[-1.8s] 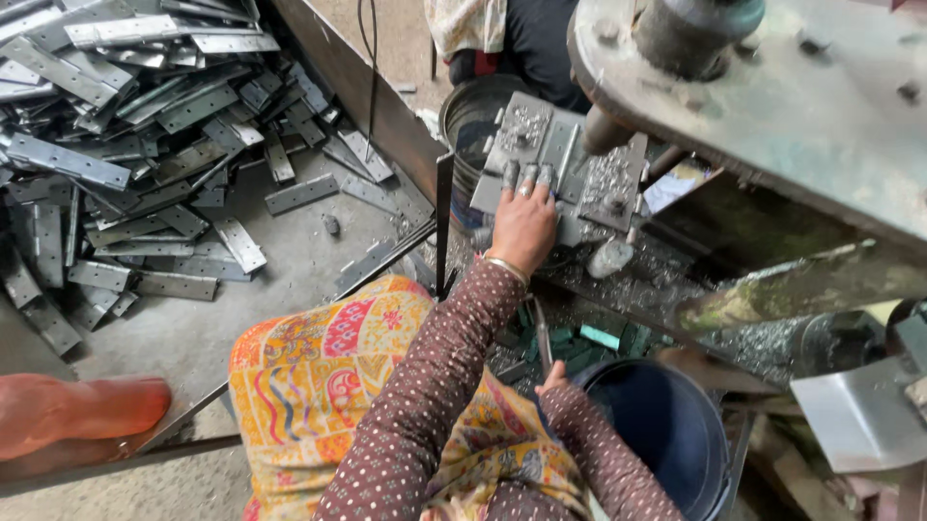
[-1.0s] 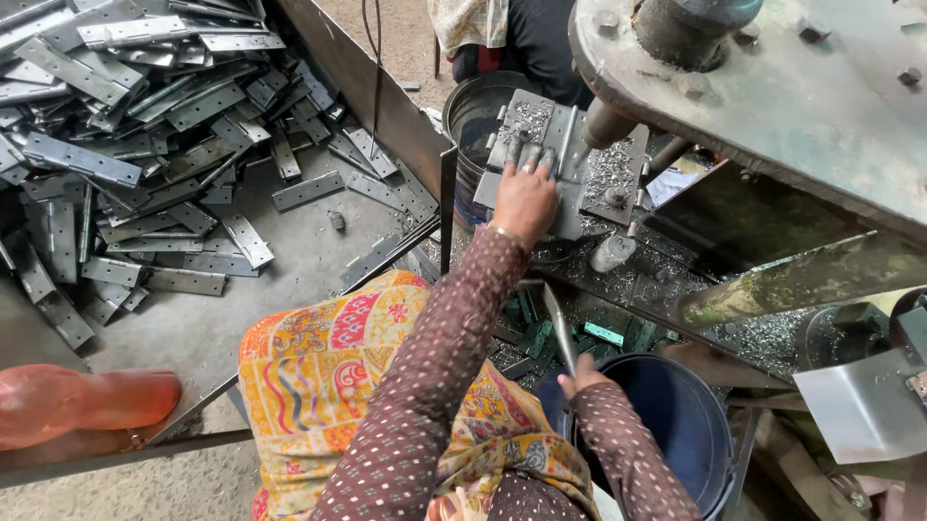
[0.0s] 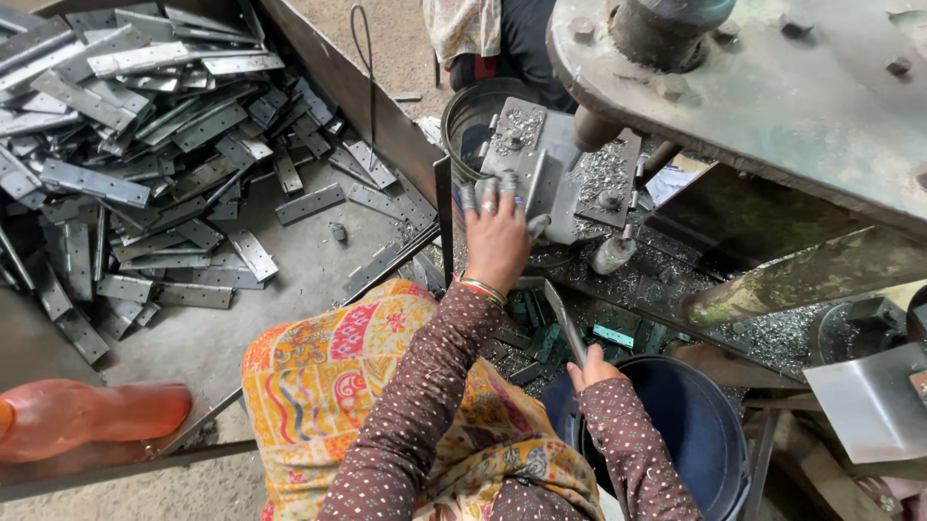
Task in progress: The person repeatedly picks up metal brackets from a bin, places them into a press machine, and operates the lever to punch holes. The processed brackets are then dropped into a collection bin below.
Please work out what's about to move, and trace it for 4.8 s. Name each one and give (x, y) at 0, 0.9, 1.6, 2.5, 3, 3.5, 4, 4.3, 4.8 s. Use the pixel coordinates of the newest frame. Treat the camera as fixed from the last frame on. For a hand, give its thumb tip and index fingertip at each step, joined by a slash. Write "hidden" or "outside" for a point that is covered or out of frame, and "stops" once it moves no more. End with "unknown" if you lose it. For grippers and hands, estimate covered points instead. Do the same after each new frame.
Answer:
steel press lever handle: (568, 327) (566, 329) (561, 326) (554, 331) (581, 323) (583, 319) (563, 325) (564, 330) (539, 345)
steel hinge bracket: (539, 188) (551, 178) (557, 159) (556, 142) stops
steel hinge bracket: (253, 255) (253, 255) (253, 255) (253, 255) (214, 255) (216, 257) (385, 200) (541, 228) (542, 203)
left hand: (538, 224)/(514, 205) (535, 225)/(532, 214) (537, 218)/(536, 210) (546, 207)/(544, 207) (248, 246)/(235, 251) (229, 266)/(223, 261) (377, 211)/(364, 187) (548, 262)/(527, 241) (534, 238)/(530, 221)
right hand: (568, 367)/(591, 366) (567, 384)/(591, 374) (564, 385)/(589, 378) (543, 386)/(562, 377) (578, 360)/(599, 350) (581, 354)/(605, 342) (570, 369)/(594, 363) (567, 372)/(591, 365) (535, 388)/(553, 385)

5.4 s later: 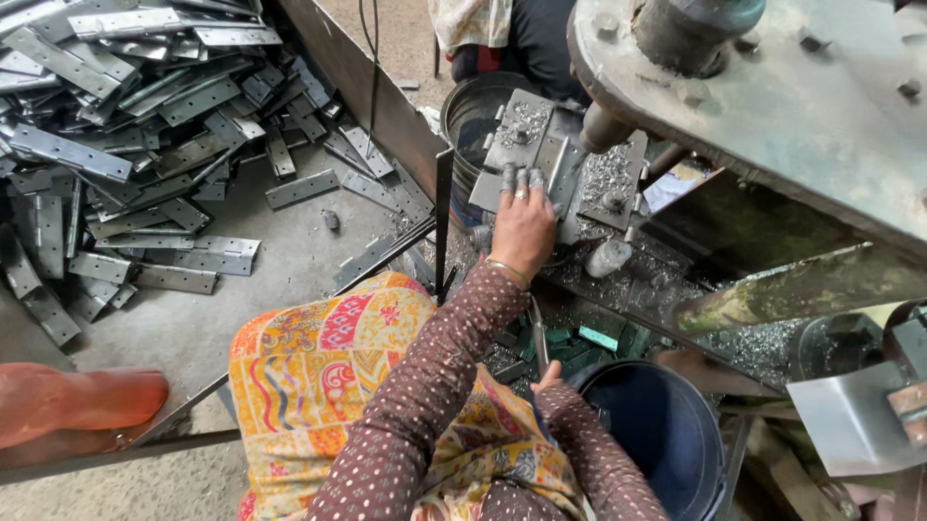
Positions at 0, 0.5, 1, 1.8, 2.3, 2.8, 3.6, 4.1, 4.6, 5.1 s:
steel press lever handle: (540, 339) (559, 324) (562, 328) (567, 331) (567, 327) (565, 333) (568, 331) (552, 343) (544, 337) (545, 334)
steel hinge bracket: (558, 171) (567, 155) (568, 149) (557, 240) (530, 195) (556, 203) (565, 175) (560, 183) (572, 152) (574, 134)
left hand: (548, 207)/(540, 198) (553, 202)/(548, 196) (548, 200)/(544, 195) (539, 276)/(540, 258) (556, 224)/(558, 201) (550, 240)/(540, 221) (546, 220)/(545, 211) (541, 227)/(539, 215) (550, 213)/(548, 203) (552, 189)/(549, 181)
right hand: (533, 380)/(556, 377) (557, 372)/(582, 366) (563, 378)/(590, 369) (567, 366)/(592, 364) (569, 365)/(591, 362) (566, 367)/(591, 365) (568, 391)/(596, 374) (548, 394)/(573, 385) (532, 388)/(556, 374) (546, 393)/(563, 387)

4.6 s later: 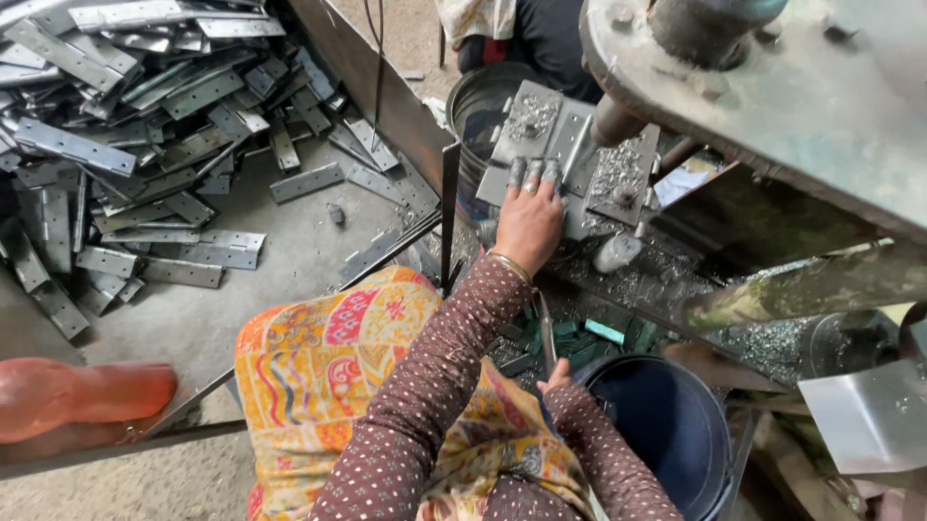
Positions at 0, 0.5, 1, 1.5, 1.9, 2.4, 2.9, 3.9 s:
steel press lever handle: (547, 336) (548, 333) (598, 309) (609, 306) (597, 299) (576, 306) (568, 318) (564, 331)
steel hinge bracket: (577, 149) (578, 130) (571, 135) (571, 135) (571, 135) (571, 135) (571, 135) hidden
steel hinge bracket: (214, 249) (214, 249) (214, 249) (248, 247) (309, 258) (314, 245) (542, 220) (562, 197)
left hand: (554, 211)/(551, 201) (555, 186)/(552, 179) (329, 203)/(331, 203) (256, 260)/(199, 233) (275, 243)/(266, 231) (314, 234)/(299, 212) (546, 253)/(551, 243) (542, 232)/(542, 215)
right hand: (535, 387)/(559, 373) (549, 392)/(567, 385) (597, 350)/(610, 362) (605, 331)/(624, 334) (599, 335)/(621, 331) (580, 346)/(599, 340) (571, 351)/(594, 349) (563, 379)/(588, 375)

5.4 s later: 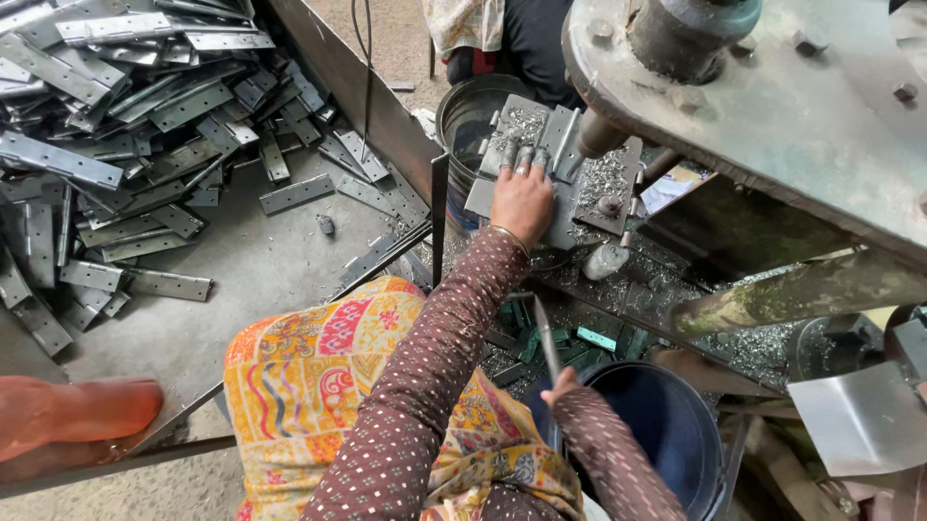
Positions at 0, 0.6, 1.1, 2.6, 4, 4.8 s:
steel press lever handle: (547, 340) (561, 334) (565, 329) (536, 348) (540, 341) (549, 337)
steel hinge bracket: (562, 146) (550, 229) (538, 188) (548, 197) (558, 158) (562, 146)
left hand: (541, 186)/(539, 183) (539, 272)/(538, 256) (571, 235)/(580, 215) (536, 229)/(531, 218) (536, 233)/(534, 226) (526, 228)/(523, 222)
right hand: (542, 384)/(568, 377) (562, 375)/(584, 375) (565, 372)/(587, 371) (529, 387)/(553, 375) (527, 393)/(551, 388) (559, 373)/(579, 369)

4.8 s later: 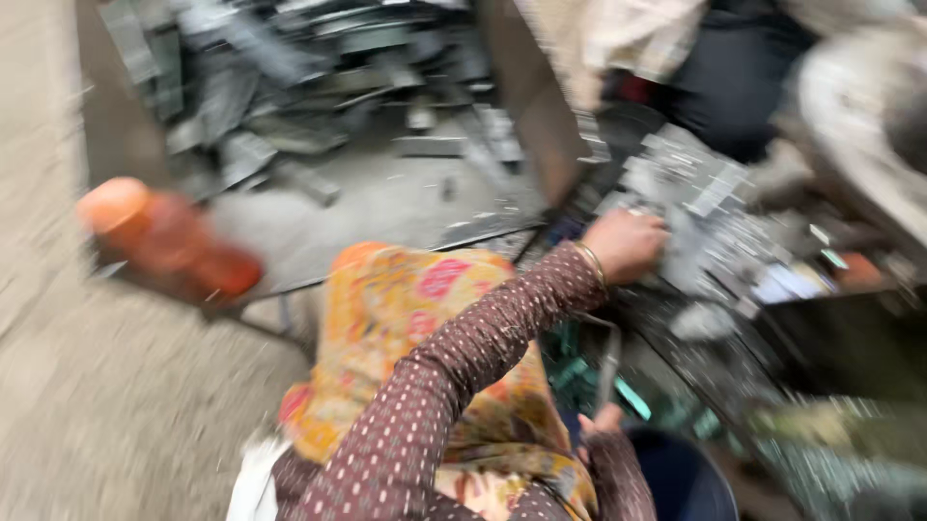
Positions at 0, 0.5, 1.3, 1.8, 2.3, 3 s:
steel press lever handle: (608, 369) (624, 365) (652, 359) (637, 363) (632, 364) (599, 373)
steel hinge bracket: (307, 182) (269, 188) (323, 229) (459, 173) (681, 242) (697, 246)
left hand: (648, 255)/(648, 248) (303, 189)/(279, 180) (328, 244)/(326, 228) (420, 183)/(422, 178) (661, 264)/(638, 238) (645, 273)/(641, 260)

